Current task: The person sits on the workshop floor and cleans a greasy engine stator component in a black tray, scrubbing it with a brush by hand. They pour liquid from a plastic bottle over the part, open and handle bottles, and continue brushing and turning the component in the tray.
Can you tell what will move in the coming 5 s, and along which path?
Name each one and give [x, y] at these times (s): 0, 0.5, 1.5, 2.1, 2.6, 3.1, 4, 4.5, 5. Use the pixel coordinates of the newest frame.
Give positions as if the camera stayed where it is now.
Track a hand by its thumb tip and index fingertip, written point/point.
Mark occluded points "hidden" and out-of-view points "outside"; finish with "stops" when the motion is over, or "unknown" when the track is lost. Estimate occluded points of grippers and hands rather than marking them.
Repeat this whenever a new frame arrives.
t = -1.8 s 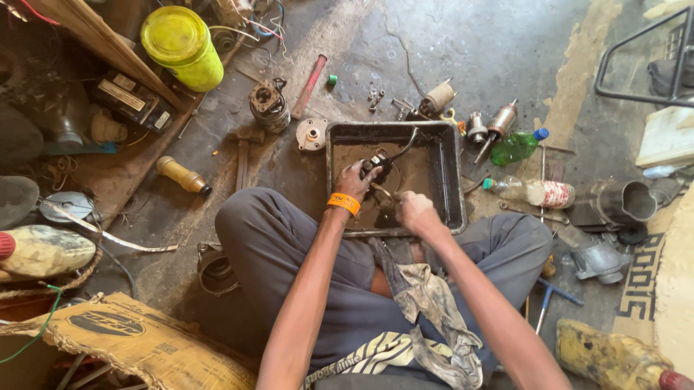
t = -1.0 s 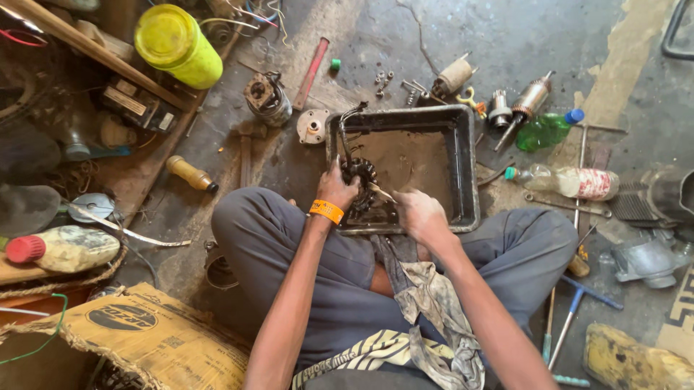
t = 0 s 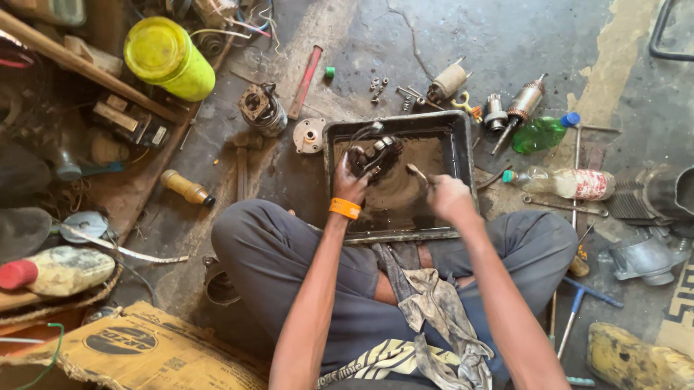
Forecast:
ring-shaped engine stator with cable: [375, 158] [365, 162] [361, 157] [369, 153] [374, 155] [366, 160] [368, 165] [364, 165] [377, 165]
small scrubbing toothbrush: [422, 177] [385, 176] [366, 177] [374, 179] [401, 185] [416, 187] [400, 170] [387, 176] [430, 175]
left hand: [378, 160]/[363, 138] [362, 176]/[344, 159] [366, 171]/[358, 143] [375, 168]/[364, 135] [391, 167]/[370, 161] [383, 154]/[360, 151] [364, 150]/[347, 156] [358, 158]/[348, 161] [364, 175]/[365, 155]
right hand: [426, 189]/[423, 182] [389, 189]/[386, 183] [364, 180]/[349, 184] [379, 177]/[374, 177] [403, 189]/[406, 184] [415, 191]/[420, 188] [407, 192]/[406, 182] [396, 185]/[393, 180] [438, 186]/[436, 181]

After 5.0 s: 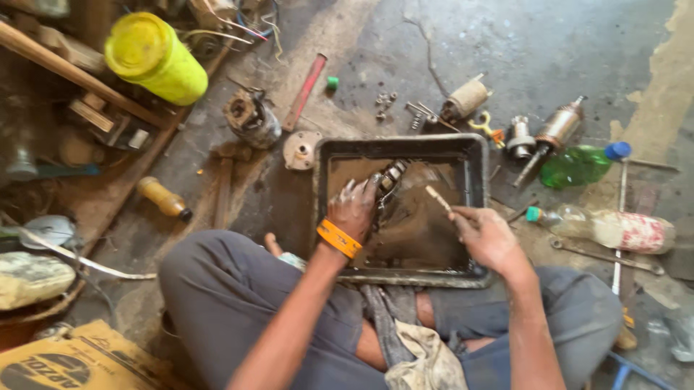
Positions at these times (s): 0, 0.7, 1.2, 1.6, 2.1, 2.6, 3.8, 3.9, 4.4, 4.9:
ring-shaped engine stator with cable: [385, 190] [370, 198] [382, 192] [383, 188] [385, 189] [384, 189] [377, 196] [378, 200] [381, 207] [382, 209]
small scrubbing toothbrush: [445, 205] [441, 210] [433, 222] [406, 239] [414, 201] [429, 196] [435, 216] [411, 203] [410, 206] [402, 193]
left hand: [370, 199]/[372, 177] [344, 220]/[363, 193] [382, 229]/[371, 178] [372, 208]/[352, 173] [388, 220]/[354, 172] [390, 217]/[348, 175] [386, 220]/[344, 184] [391, 228]/[340, 188] [391, 240]/[340, 189] [387, 239]/[339, 193]
right hand: [453, 218]/[451, 212] [446, 226]/[449, 208] [441, 240]/[437, 222] [426, 246]/[421, 229] [428, 227]/[419, 213] [443, 220]/[437, 208] [441, 230]/[435, 215] [430, 222]/[426, 206] [419, 222]/[416, 206] [422, 223]/[418, 206]

